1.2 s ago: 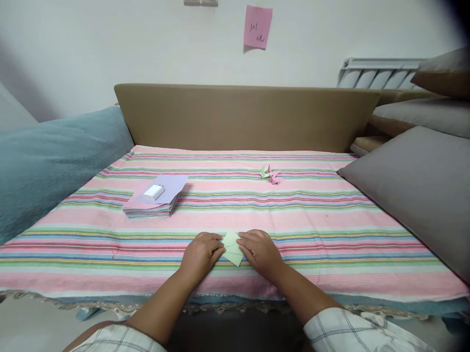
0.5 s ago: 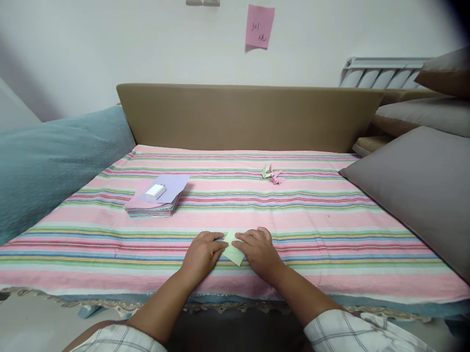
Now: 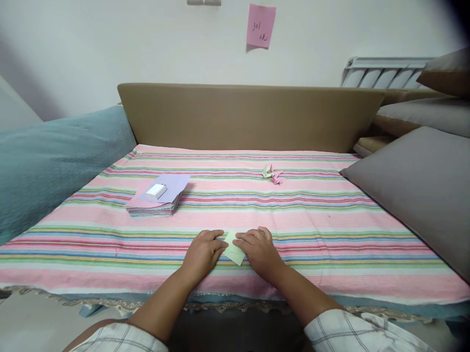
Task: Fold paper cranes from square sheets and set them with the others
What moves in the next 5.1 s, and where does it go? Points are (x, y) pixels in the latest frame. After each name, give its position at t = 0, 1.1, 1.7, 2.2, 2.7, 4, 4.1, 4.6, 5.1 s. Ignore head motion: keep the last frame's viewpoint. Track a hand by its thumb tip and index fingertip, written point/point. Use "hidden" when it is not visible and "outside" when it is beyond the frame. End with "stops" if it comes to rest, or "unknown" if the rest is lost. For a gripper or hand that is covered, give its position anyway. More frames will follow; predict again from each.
left hand: (223, 247)/(229, 245) (221, 251)/(224, 244) (218, 251)/(220, 252) (219, 251)/(222, 251) (217, 251)/(220, 254) (226, 262)/(233, 248) (226, 264)/(233, 248) (223, 268)/(228, 252) (221, 268)/(226, 252)

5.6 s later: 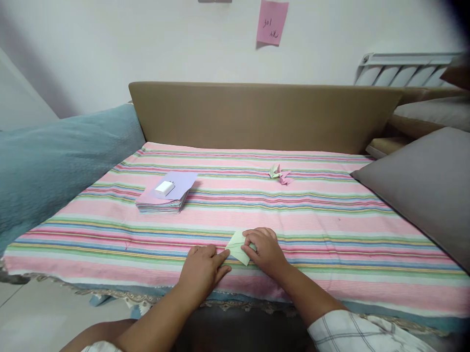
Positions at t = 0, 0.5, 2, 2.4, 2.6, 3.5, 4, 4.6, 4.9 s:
left hand: (227, 268)/(228, 253) (226, 245)/(229, 245) (226, 246)/(227, 252) (227, 245)/(231, 246) (228, 247)/(232, 247) (225, 246)/(226, 252) (225, 246)/(224, 254) (225, 250)/(231, 248) (225, 251)/(229, 251)

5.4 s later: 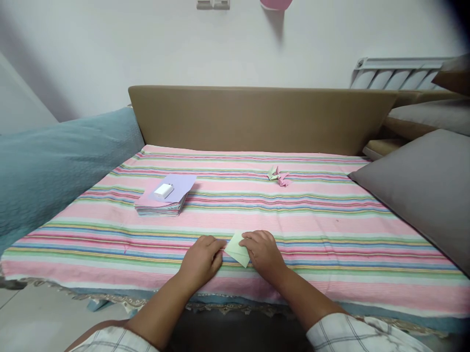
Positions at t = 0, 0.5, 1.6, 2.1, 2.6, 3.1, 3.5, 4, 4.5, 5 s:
light green folded origami paper: (239, 249) (240, 250) (247, 244) stops
left hand: (220, 253)/(229, 244) (230, 259)/(242, 244) (243, 274)/(252, 255) (240, 272)/(254, 253) (246, 277)/(255, 253) (239, 273)/(254, 253) stops
right hand: (249, 246)/(240, 246) (247, 245)/(240, 245) (265, 239)/(258, 239) (266, 240)/(260, 240) (271, 239)/(262, 239) (261, 258)/(255, 247) (267, 254)/(264, 244) (266, 249)/(265, 238) (253, 256)/(249, 232) (270, 253)/(268, 231)

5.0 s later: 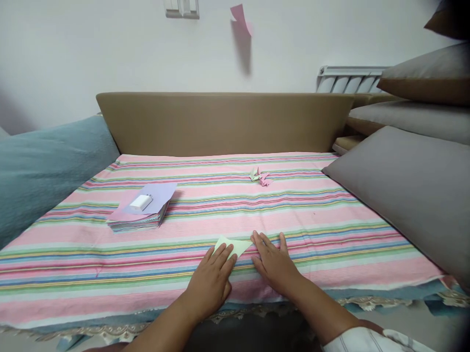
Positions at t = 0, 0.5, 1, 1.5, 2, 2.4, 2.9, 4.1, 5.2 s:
left hand: (225, 278)/(239, 258) (222, 278)/(237, 257) (222, 276)/(236, 255) (224, 277)/(237, 258) (224, 276)/(237, 259) (217, 278)/(228, 257) (218, 262)/(222, 260) (240, 282)/(239, 250) (243, 281)/(242, 244)
right hand: (254, 255)/(252, 233) (242, 258)/(233, 247) (241, 258)/(233, 251) (252, 257)/(246, 248) (239, 262)/(232, 247) (236, 266)/(229, 250) (235, 273)/(230, 252) (243, 251)/(232, 246) (249, 236)/(248, 239)

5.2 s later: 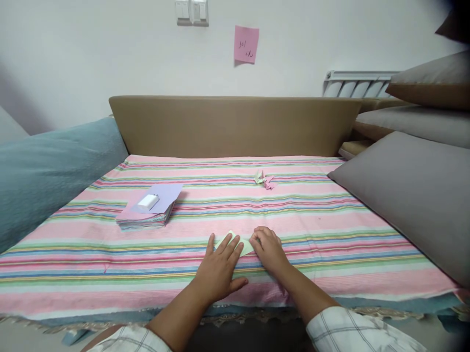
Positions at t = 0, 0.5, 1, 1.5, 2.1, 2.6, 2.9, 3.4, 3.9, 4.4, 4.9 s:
left hand: (246, 282)/(247, 246) (249, 281)/(246, 245) (247, 282)/(243, 246) (248, 282)/(243, 247) (248, 281)/(241, 248) (245, 279)/(243, 246) (243, 278)/(242, 246) (243, 279)/(237, 242) (243, 277)/(240, 246) (227, 276)/(221, 250) (239, 294)/(243, 254)
right hand: (253, 238)/(252, 241) (247, 239)/(249, 242) (246, 245)/(235, 234) (256, 245)/(248, 232) (252, 241)/(251, 229) (235, 264)/(231, 237) (234, 277)/(233, 242) unknown

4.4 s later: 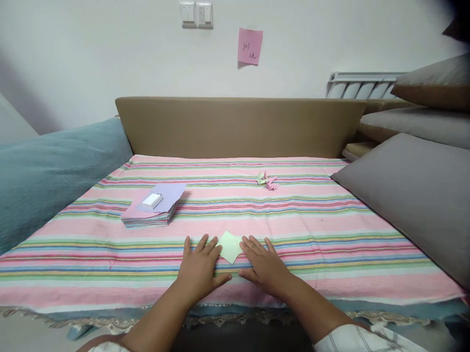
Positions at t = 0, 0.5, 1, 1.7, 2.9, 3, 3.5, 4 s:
left hand: (230, 275)/(224, 249) (241, 293)/(246, 253) (235, 254)/(239, 250) (235, 256)/(241, 250) (208, 252)/(221, 245) (212, 251)/(222, 247) (224, 248)/(222, 248) (224, 251)/(230, 247)

